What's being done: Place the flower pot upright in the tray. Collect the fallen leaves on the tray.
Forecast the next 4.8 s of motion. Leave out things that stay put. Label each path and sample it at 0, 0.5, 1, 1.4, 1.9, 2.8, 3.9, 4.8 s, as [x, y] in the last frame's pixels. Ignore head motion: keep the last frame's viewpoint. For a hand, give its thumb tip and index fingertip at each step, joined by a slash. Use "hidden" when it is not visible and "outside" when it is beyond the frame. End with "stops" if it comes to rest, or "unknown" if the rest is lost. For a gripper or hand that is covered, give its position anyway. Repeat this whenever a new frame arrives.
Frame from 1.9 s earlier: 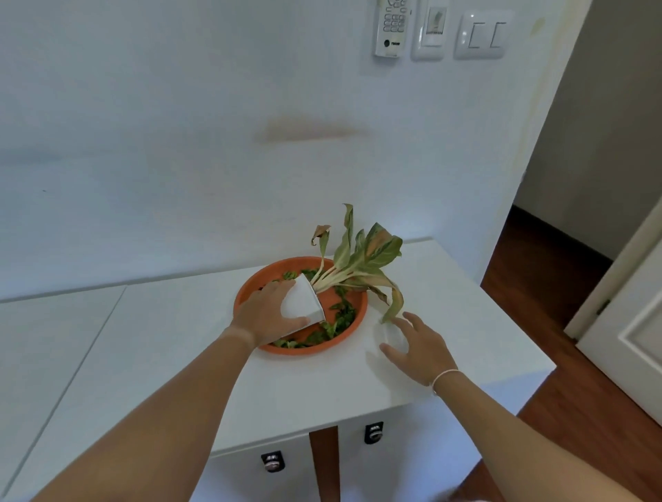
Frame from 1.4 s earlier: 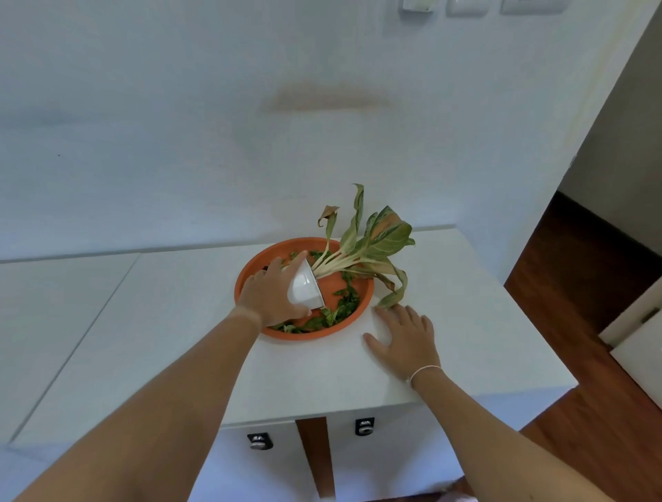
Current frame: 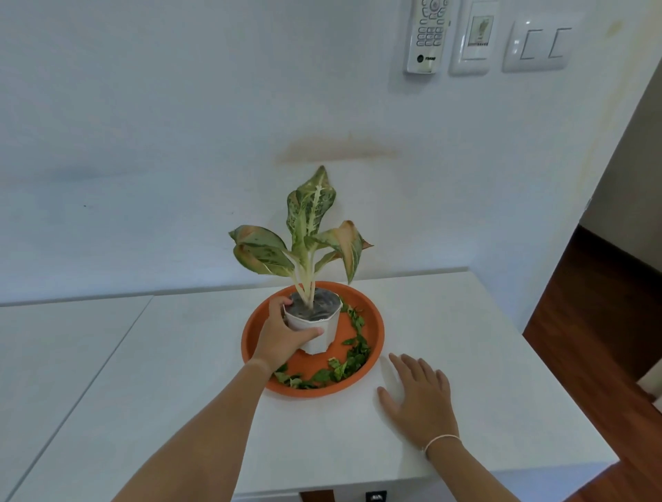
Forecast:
bunch of green leaf scraps: [295, 380] [295, 380] [295, 380] [295, 380] [295, 380] hidden [293, 366] [293, 368]
bunch of green leaf scraps: [352, 359] [352, 359] [352, 359] [352, 359] [352, 359] [336, 364] [330, 373] [327, 372]
left hand: [322, 333]/[296, 304] [331, 337]/[296, 299] [333, 336]/[296, 302] [332, 332]/[293, 298] [311, 347]/[273, 311] [312, 376]/[287, 343] [286, 367]/[297, 364] [285, 369]/[299, 379]
right hand: [384, 388]/[390, 352] [385, 387]/[390, 353] [385, 388]/[391, 352] [385, 389]/[392, 353] [385, 388]/[391, 354] [320, 374]/[344, 324] [342, 345]/[342, 335] [337, 359]/[332, 368]

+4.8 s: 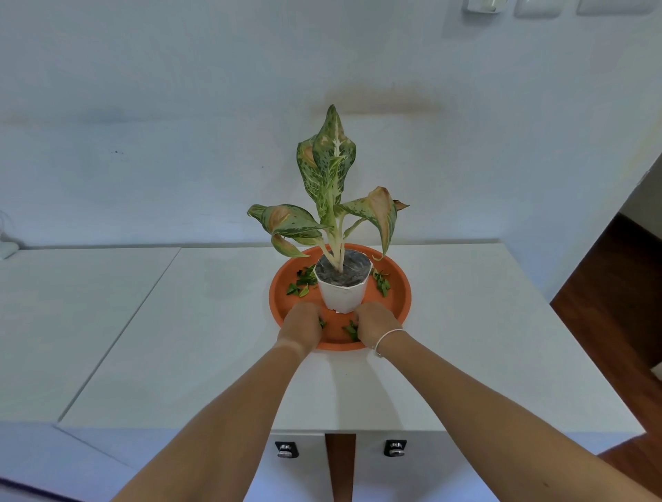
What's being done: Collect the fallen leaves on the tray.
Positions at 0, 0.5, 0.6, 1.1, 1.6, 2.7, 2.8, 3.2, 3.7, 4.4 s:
bunch of green leaf scraps: [321, 323] [315, 313] [317, 310] [311, 316] [307, 321] hidden hidden hidden hidden hidden
bunch of green leaf scraps: [352, 330] [374, 314] [377, 310] [381, 309] [386, 319] hidden hidden hidden [366, 323] [363, 309]
left hand: [312, 324]/[326, 334] [299, 313]/[317, 313] [304, 311]/[320, 309] [306, 315]/[317, 306] [307, 305]/[312, 315] [333, 306]/[332, 328] [345, 316]/[338, 335] [349, 332]/[348, 329] [345, 319]/[345, 325] [289, 304]/[291, 314]
right hand: [363, 318]/[358, 327] [377, 310]/[377, 305] [375, 308]/[369, 300] [381, 308]/[376, 303] [381, 301]/[390, 310] [374, 296]/[379, 309] [368, 313]/[373, 310] [367, 326]/[373, 314] [377, 313]/[378, 320] [365, 310]/[376, 317]

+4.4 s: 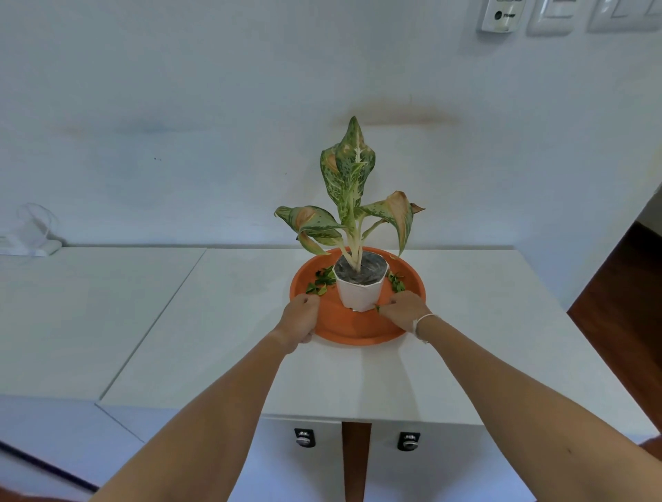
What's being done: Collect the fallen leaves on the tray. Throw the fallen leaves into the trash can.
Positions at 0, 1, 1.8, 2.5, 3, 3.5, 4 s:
bunch of green leaf scraps: hidden [412, 339] outside outside outside outside hidden
bunch of green leaf scraps: [379, 307] [495, 374] outside outside outside outside hidden
left hand: [309, 300]/[312, 309] [417, 336]/[419, 338] outside outside outside outside outside
right hand: [381, 308]/[392, 314] [492, 366]/[496, 373] outside outside outside outside outside

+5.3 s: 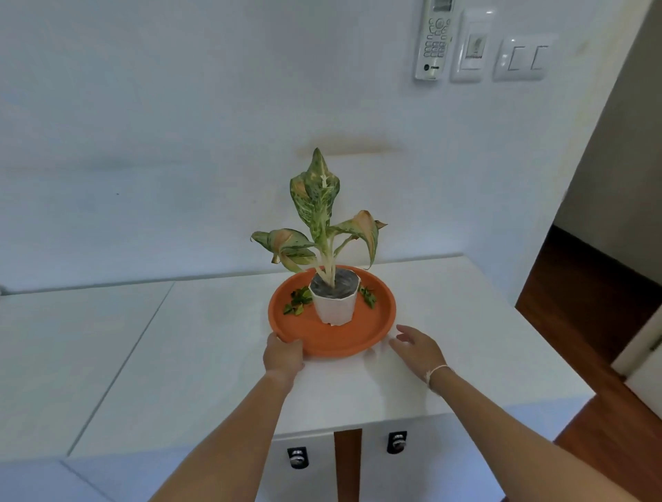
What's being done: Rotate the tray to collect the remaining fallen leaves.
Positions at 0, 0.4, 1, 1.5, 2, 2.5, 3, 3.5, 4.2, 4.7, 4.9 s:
leafy plant in white pot: [334, 297] [334, 297] [342, 297] [352, 298] [339, 291] [342, 292] [341, 297] [341, 291] [335, 296] stops
round orange tray: [332, 312] [329, 312] [337, 313] [350, 317] [337, 308] [341, 309] [344, 317] [346, 309] [340, 312] stops
left hand: [297, 343]/[287, 336] [287, 341]/[288, 334] [295, 339]/[298, 333] [300, 339]/[302, 330] [313, 348]/[312, 338] [305, 345]/[310, 335] [294, 344]/[300, 336] [319, 347]/[320, 336] [296, 343]/[301, 334] [306, 347]/[306, 336] [304, 341]/[304, 334]
right hand: [390, 337]/[397, 326] [369, 343]/[377, 339] [374, 348]/[368, 345] [404, 321]/[401, 324] [373, 335]/[380, 321] [386, 337]/[388, 318] [398, 320]/[395, 316] [385, 331]/[404, 318] [393, 320]/[402, 307] stops

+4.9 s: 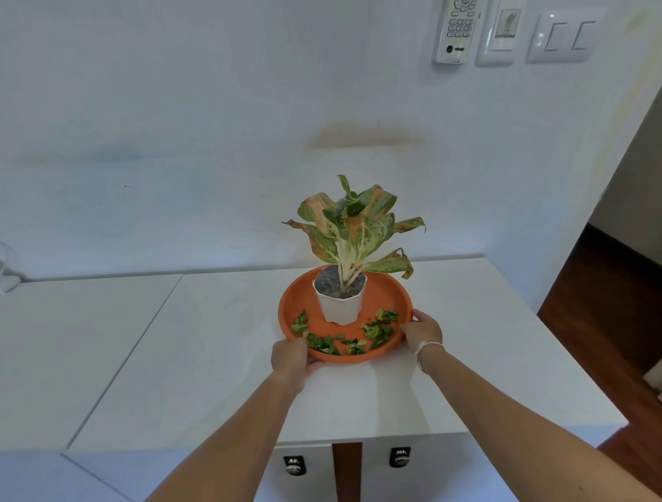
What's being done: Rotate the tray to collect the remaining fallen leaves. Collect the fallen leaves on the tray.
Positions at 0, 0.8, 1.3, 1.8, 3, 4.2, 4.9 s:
bunch of green leaf scraps: [318, 341] [327, 343] [328, 343] [338, 339] [323, 332] [297, 336] [292, 332]
bunch of green leaf scraps: [379, 329] [372, 317] [364, 326] [360, 331] [370, 321] hidden hidden
left hand: [307, 346]/[308, 337] [318, 330]/[309, 308] [317, 328]/[314, 333] [346, 348]/[340, 338] [328, 328]/[327, 325] [297, 321]/[289, 326] [289, 329]/[297, 320]
right hand: [406, 329]/[408, 313] [365, 331]/[376, 302] [369, 333]/[362, 321] [356, 347]/[352, 329] [366, 327]/[357, 318] [349, 328]/[361, 331] [355, 331]/[358, 335]

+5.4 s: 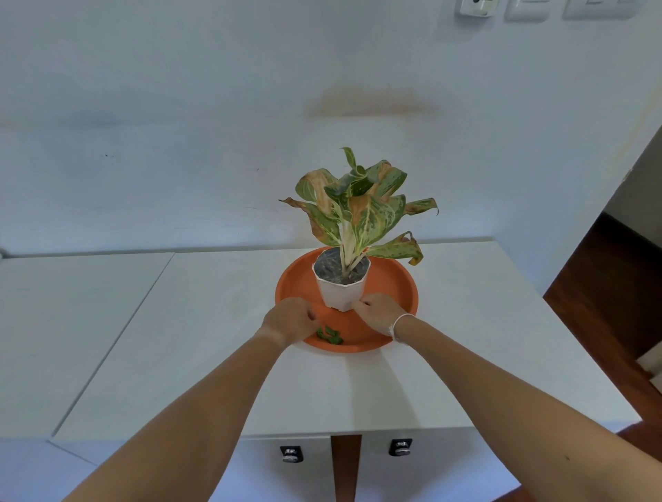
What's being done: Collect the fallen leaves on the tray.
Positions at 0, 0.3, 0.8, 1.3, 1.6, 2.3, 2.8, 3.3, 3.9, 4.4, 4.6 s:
bunch of green leaf scraps: hidden hidden hidden hidden [320, 328] [313, 324] [307, 321] [299, 327] [297, 327] [316, 320] [345, 315]
bunch of green leaf scraps: hidden hidden [331, 333] [343, 329] [360, 323] [403, 308] [382, 322] [379, 320] [374, 307] [398, 300] [428, 306]
left hand: [314, 320]/[309, 331] [302, 309]/[302, 319] [305, 320]/[303, 326] [326, 330]/[312, 328] [313, 318]/[311, 326] [309, 301]/[307, 319] [300, 324]/[301, 321] [293, 330]/[295, 329] [292, 330]/[295, 328] [314, 320]/[317, 322] [344, 314]/[347, 317]
right hand: [357, 301]/[367, 315] [358, 307]/[342, 321] [333, 335]/[328, 324] [345, 324]/[344, 327] [368, 302]/[371, 310] [392, 298]/[404, 300] [387, 316]/[393, 316] [392, 315]/[393, 321] [379, 304]/[383, 310] [398, 305]/[396, 305] [424, 308]/[423, 313]

